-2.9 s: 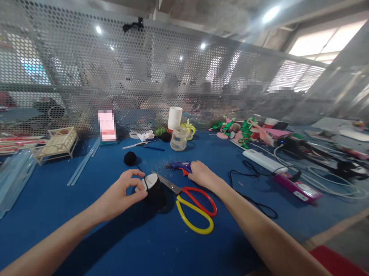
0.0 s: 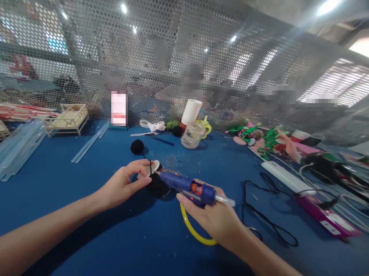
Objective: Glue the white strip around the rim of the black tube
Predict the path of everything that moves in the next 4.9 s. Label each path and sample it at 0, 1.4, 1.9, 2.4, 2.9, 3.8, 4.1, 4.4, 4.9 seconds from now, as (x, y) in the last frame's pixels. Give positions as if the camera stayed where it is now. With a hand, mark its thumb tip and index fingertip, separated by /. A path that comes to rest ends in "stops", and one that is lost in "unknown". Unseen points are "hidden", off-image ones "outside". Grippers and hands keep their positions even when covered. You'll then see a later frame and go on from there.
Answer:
blue hot glue gun: (192, 189) (192, 189) (192, 189) (192, 189) (196, 184) (197, 179) (197, 181) (196, 182) (196, 179)
right hand: (179, 195)/(184, 200) (179, 195)/(183, 199) (179, 196)/(181, 199) (181, 195)/(181, 198) (183, 191)/(190, 203) (185, 188)/(194, 203) (184, 188)/(196, 205) (184, 188)/(191, 201) (184, 188)/(191, 201)

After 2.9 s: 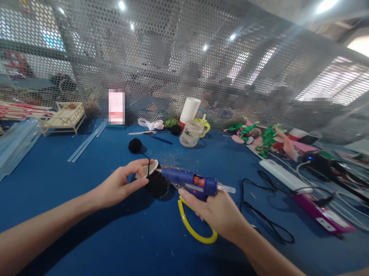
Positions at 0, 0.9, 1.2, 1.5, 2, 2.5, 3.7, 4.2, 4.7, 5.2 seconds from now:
black yarn-wrapped cup with white rim: (157, 180) (156, 180) (156, 180) (156, 180) (156, 180) (156, 181) (151, 198) (148, 201) stops
blue hot glue gun: (193, 183) (195, 178) (194, 180) (193, 181) (194, 178) (194, 181) hidden (200, 172) stops
black yarn ball: (135, 146) (135, 146) (135, 146) (135, 146) (135, 146) (135, 146) (135, 146) (135, 146) (144, 155) (146, 156)
left hand: (149, 178)/(142, 183) (147, 178)/(141, 184) (147, 178)/(141, 184) (146, 178)/(141, 184) (147, 178)/(140, 183) (147, 178)/(140, 183) (146, 196)/(142, 199) (146, 192)/(138, 196) (145, 189)/(140, 193) (140, 188)/(139, 188)
right hand: (180, 190)/(188, 202) (182, 187)/(192, 202) (182, 187)/(193, 204) (181, 187)/(189, 200) (181, 188)/(189, 200) (181, 186)/(188, 196) (184, 165)/(178, 165) (156, 175)/(161, 183) (168, 182)/(175, 190) (164, 184)/(171, 192)

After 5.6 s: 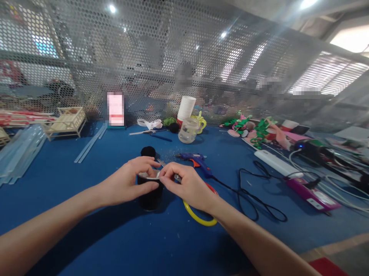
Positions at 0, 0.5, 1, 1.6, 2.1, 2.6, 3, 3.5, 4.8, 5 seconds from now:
black yarn-wrapped cup with white rim: (150, 193) (153, 193) (152, 195) (156, 178) (156, 177) stops
blue hot glue gun: (197, 160) (197, 160) (197, 160) (193, 158) (199, 146) (190, 174) (190, 175) (189, 178) (190, 176) (194, 171)
left hand: (156, 183)/(151, 182) (157, 183)/(153, 185) (158, 183)/(154, 186) (153, 173)/(149, 177) (151, 171)/(147, 175) stops
right hand: (163, 177)/(170, 185) (165, 178)/(173, 186) (162, 181)/(168, 191) (196, 162)/(196, 162) (199, 158)/(199, 155) (180, 183)/(182, 188) (181, 182)/(181, 185) (182, 182)/(183, 186) (182, 184)/(187, 192) (184, 178)/(190, 186)

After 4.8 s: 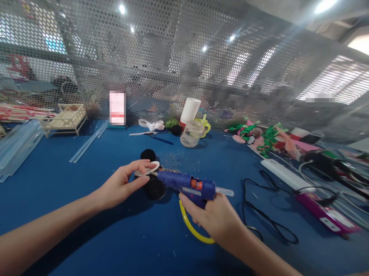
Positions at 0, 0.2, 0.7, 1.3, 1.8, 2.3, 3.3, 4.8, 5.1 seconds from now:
black yarn-wrapped cup with white rim: (153, 182) (153, 182) (154, 183) (154, 183) (154, 183) (154, 183) (154, 183) (151, 202) (152, 203)
blue hot glue gun: (191, 186) (196, 181) (196, 179) (196, 180) (193, 186) (196, 181) (197, 177) (203, 167) (203, 167)
left hand: (150, 176)/(147, 180) (149, 177)/(145, 181) (148, 179)/(143, 183) (151, 179)/(143, 184) (150, 178)/(143, 183) (150, 179)/(144, 183) (151, 180)/(144, 183) (152, 188)/(146, 192) (152, 188)/(146, 193)
right hand: (182, 195)/(187, 203) (185, 188)/(190, 197) (185, 188)/(192, 196) (186, 189)/(193, 200) (182, 195)/(186, 204) (185, 190)/(191, 200) (186, 187)/(193, 195) (165, 187)/(168, 189) (171, 187)/(174, 194)

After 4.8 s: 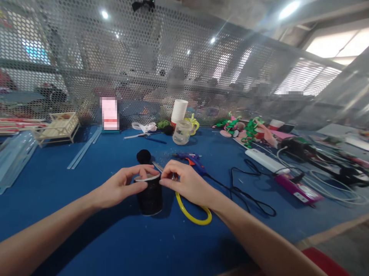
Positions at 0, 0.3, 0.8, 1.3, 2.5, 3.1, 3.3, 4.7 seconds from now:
black yarn-wrapped cup with white rim: (149, 195) (151, 195) (151, 196) (150, 196) (153, 197) (150, 182) stops
left hand: (149, 182)/(144, 186) (149, 182)/(145, 187) (150, 183)/(144, 188) (147, 183)/(143, 187) (154, 189)/(153, 186) (147, 175)/(144, 179) stops
right hand: (161, 181)/(163, 182) (166, 180)/(169, 185) (168, 178)/(167, 179) (165, 179)/(159, 181) (161, 184)/(157, 189) (177, 166)/(173, 155) (195, 159)/(195, 158) (179, 177)/(178, 182)

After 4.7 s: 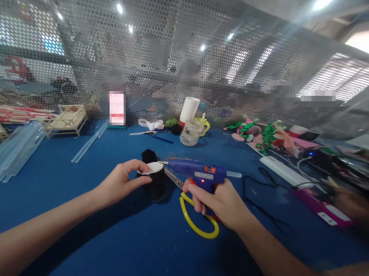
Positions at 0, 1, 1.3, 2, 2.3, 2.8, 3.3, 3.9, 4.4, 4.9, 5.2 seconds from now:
blue hot glue gun: (201, 172) (195, 188) (195, 187) (195, 186) (196, 183) (195, 184) (196, 183) (193, 188) (196, 180) (195, 174) (197, 159)
right hand: (186, 183)/(184, 188) (179, 194)/(183, 193) (180, 193)/(186, 201) (181, 193)/(192, 205) (183, 190)/(195, 203) (183, 190)/(195, 205) (183, 190)/(195, 205) (181, 197)/(191, 207) (183, 189)/(195, 203) (182, 182)/(190, 194) (191, 167)/(195, 170)

